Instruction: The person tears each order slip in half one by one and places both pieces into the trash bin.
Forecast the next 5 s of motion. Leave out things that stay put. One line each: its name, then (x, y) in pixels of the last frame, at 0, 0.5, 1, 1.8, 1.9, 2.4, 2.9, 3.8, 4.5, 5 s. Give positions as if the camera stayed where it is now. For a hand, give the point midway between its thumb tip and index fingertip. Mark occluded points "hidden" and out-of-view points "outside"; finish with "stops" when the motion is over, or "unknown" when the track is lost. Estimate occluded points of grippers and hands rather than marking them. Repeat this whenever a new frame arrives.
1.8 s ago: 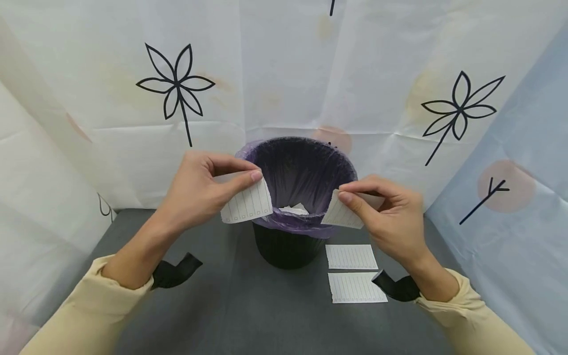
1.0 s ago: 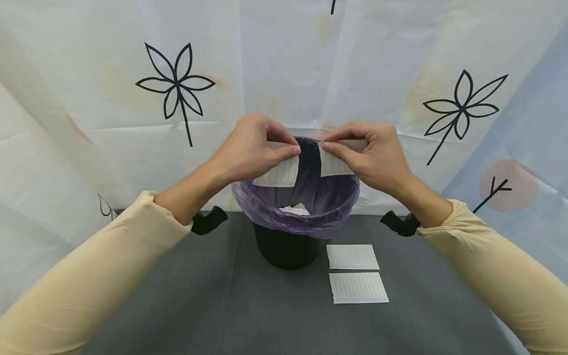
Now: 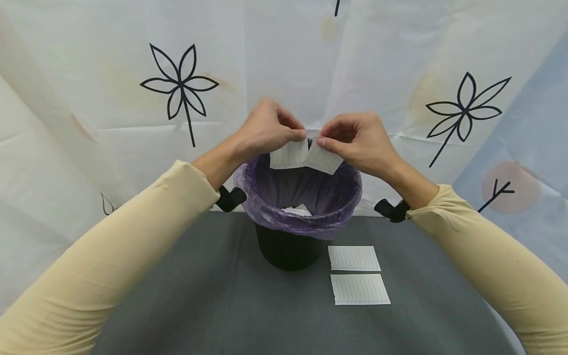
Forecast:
left hand: (305, 135) (303, 138) (304, 151) (316, 221) (321, 233) (330, 269) (333, 284) (345, 283) (345, 286) (346, 288)
right hand: (317, 140) (316, 144) (322, 157) (343, 208) (344, 215) (345, 250) (353, 269) (368, 276) (359, 288) (358, 288)

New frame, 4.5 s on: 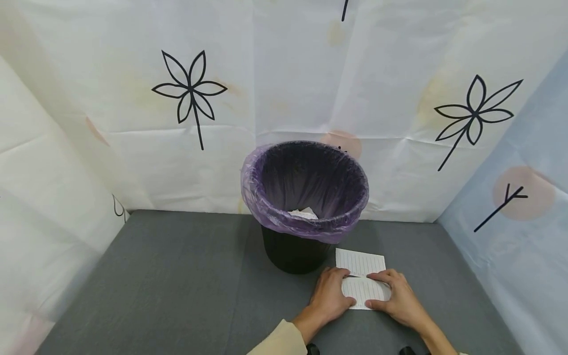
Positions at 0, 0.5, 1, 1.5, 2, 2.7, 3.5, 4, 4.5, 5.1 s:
white lined order slip: (366, 293) (364, 300) (364, 299) (363, 298) (359, 296) (346, 296) (320, 281) (309, 275) (305, 276) (300, 282)
left hand: (352, 290) (352, 292) (353, 292) (353, 290) (353, 285) (341, 282) (318, 272) (309, 270) (306, 270) (304, 270)
right hand: (366, 292) (365, 292) (364, 291) (364, 289) (360, 286) (347, 287) (322, 274) (310, 271) stops

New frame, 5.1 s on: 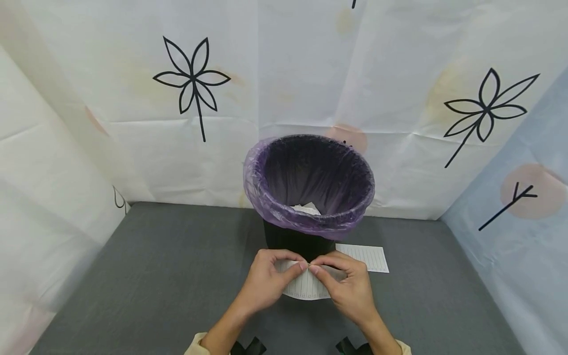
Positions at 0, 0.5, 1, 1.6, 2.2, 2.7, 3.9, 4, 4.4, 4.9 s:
white lined order slip: (307, 282) (304, 276) (286, 272) (271, 261) (265, 234) (281, 200) (293, 144) (295, 145) (298, 154) hidden
torn half of a white order slip: hidden hidden hidden (341, 272) (356, 245) (354, 210) (340, 152) (338, 154) (329, 161) hidden
left hand: (306, 267) (303, 261) (293, 252) (275, 241) (273, 214) (297, 181) (310, 121) (310, 121) (310, 131) (310, 136)
right hand: (309, 269) (311, 265) (323, 263) (345, 258) (360, 231) (353, 196) (332, 131) (330, 134) (325, 141) (327, 145)

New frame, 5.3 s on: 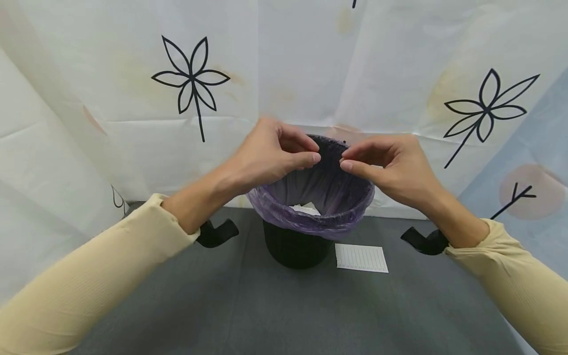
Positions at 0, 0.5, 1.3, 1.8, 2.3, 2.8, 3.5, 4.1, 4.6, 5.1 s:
white lined order slip: (361, 257) (361, 257) (361, 257) (361, 257) (361, 257) (361, 257) (365, 260) (370, 271) (367, 276) (362, 293)
left hand: (317, 157) (325, 209) (327, 263) (333, 281) (338, 284) (342, 278) (348, 274) (346, 283) (341, 275) (347, 282)
right hand: (343, 163) (359, 208) (364, 257) (362, 265) (366, 258) (373, 250) (372, 255) (369, 266) (369, 273) (363, 284)

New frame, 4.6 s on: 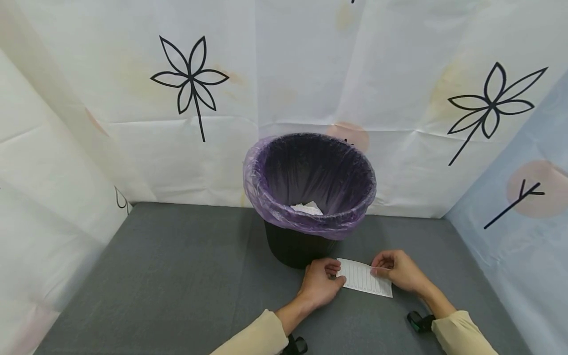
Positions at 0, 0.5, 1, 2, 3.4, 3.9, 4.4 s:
white lined order slip: (365, 277) (358, 294) (351, 293) (337, 284) (310, 276) (306, 282) (303, 281)
left hand: (343, 275) (349, 282) (347, 281) (334, 273) (309, 267) (307, 267) (304, 262)
right hand: (372, 272) (365, 284) (354, 283) (336, 274) (310, 265) stops

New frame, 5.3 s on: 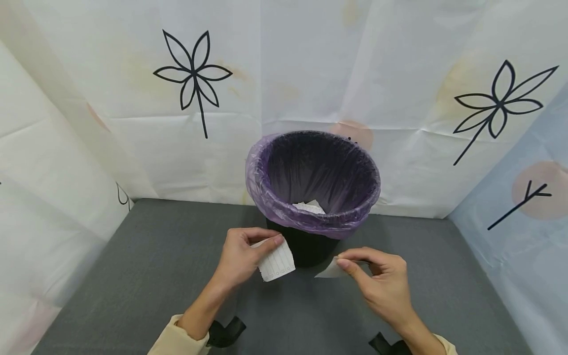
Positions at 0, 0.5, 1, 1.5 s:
white lined order slip: (274, 259) (262, 245) (256, 191) (272, 161)
torn half of a white order slip: (335, 269) (351, 251) (365, 217) (370, 185)
left hand: (281, 240) (267, 225) (260, 166) (281, 132)
right hand: (339, 262) (361, 242) (377, 206) (378, 169)

